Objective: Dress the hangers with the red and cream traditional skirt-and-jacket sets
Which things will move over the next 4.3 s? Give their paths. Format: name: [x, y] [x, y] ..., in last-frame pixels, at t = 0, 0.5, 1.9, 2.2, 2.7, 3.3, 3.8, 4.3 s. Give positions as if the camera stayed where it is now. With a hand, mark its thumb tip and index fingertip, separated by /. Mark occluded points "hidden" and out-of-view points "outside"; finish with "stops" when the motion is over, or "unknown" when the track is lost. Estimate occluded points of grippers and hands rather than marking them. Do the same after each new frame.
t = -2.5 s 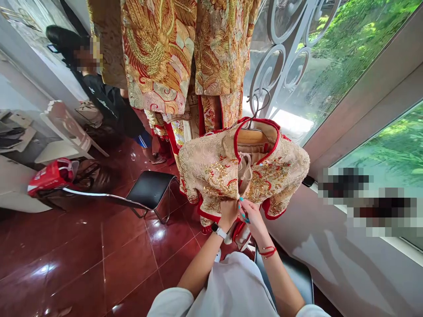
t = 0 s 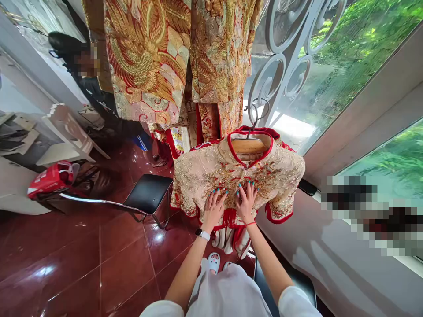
cream embroidered jacket with red trim: [237, 179] [240, 186] [237, 188] [235, 183] [228, 190] [225, 180] stops
left hand: [221, 206]/[227, 197] [192, 153]/[193, 149] [196, 227]/[192, 230] [256, 216]/[266, 214] [296, 159]/[295, 161] [301, 169]/[301, 166] [303, 164]/[301, 161] [301, 172]/[299, 166]
right hand: [238, 197]/[236, 189] [307, 170]/[306, 168] [254, 223]/[255, 224] [270, 220]/[270, 221] [259, 220]/[259, 222] [271, 229]/[274, 228] [287, 232]/[291, 228] [254, 220]/[252, 224]

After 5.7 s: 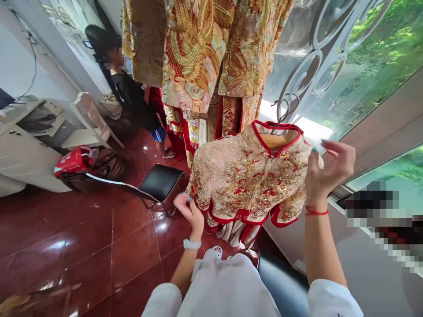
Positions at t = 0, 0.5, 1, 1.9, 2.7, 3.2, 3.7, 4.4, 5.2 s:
left hand: [193, 194]/[190, 190] [209, 201]/[211, 202] unknown
right hand: [308, 150]/[310, 142] [202, 146]/[204, 147] [211, 171]/[201, 163] [250, 216]/[252, 204] [266, 212]/[264, 217] unknown

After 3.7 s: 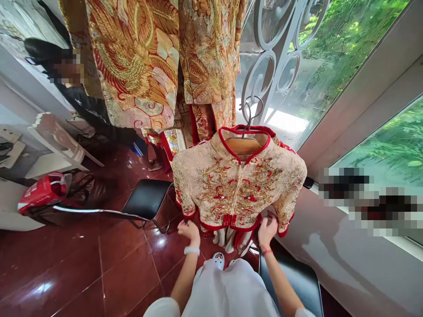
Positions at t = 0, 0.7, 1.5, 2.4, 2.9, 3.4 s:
cream embroidered jacket with red trim: [238, 183] [238, 183] [237, 182] [238, 190] [237, 190] [261, 182]
right hand: [260, 216]/[260, 209] [294, 174]/[305, 162] [295, 168]/[292, 156] [239, 166]/[238, 172] [240, 174]/[242, 184] [240, 235]/[246, 246]

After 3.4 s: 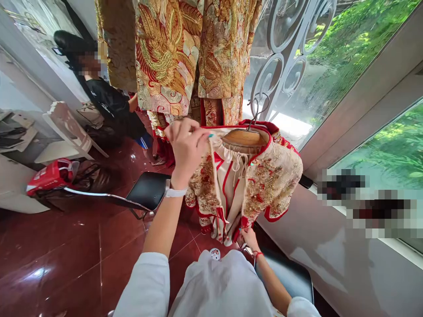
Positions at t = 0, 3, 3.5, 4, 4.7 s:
cream skirt with red stripes: [230, 194] [230, 194] [242, 184] [242, 187] [245, 186]
left hand: [209, 135]/[209, 137] [190, 182]/[184, 179] [235, 209]/[239, 211] [226, 224]/[232, 211] [249, 172]/[247, 175]

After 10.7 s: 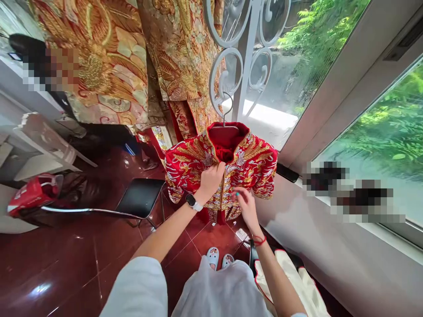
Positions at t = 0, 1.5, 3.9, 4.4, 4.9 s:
red embroidered jacket: [223, 172] [236, 173] hidden hidden hidden
red embroidered pleated skirt: [218, 217] [218, 217] [210, 188] [211, 179] [223, 175]
left hand: [223, 166]/[223, 164] [163, 150]/[167, 156] [169, 170]/[166, 172] [170, 179]/[166, 178] [226, 173]/[229, 171]
right hand: [236, 195]/[232, 192] [240, 213]/[243, 214] unknown

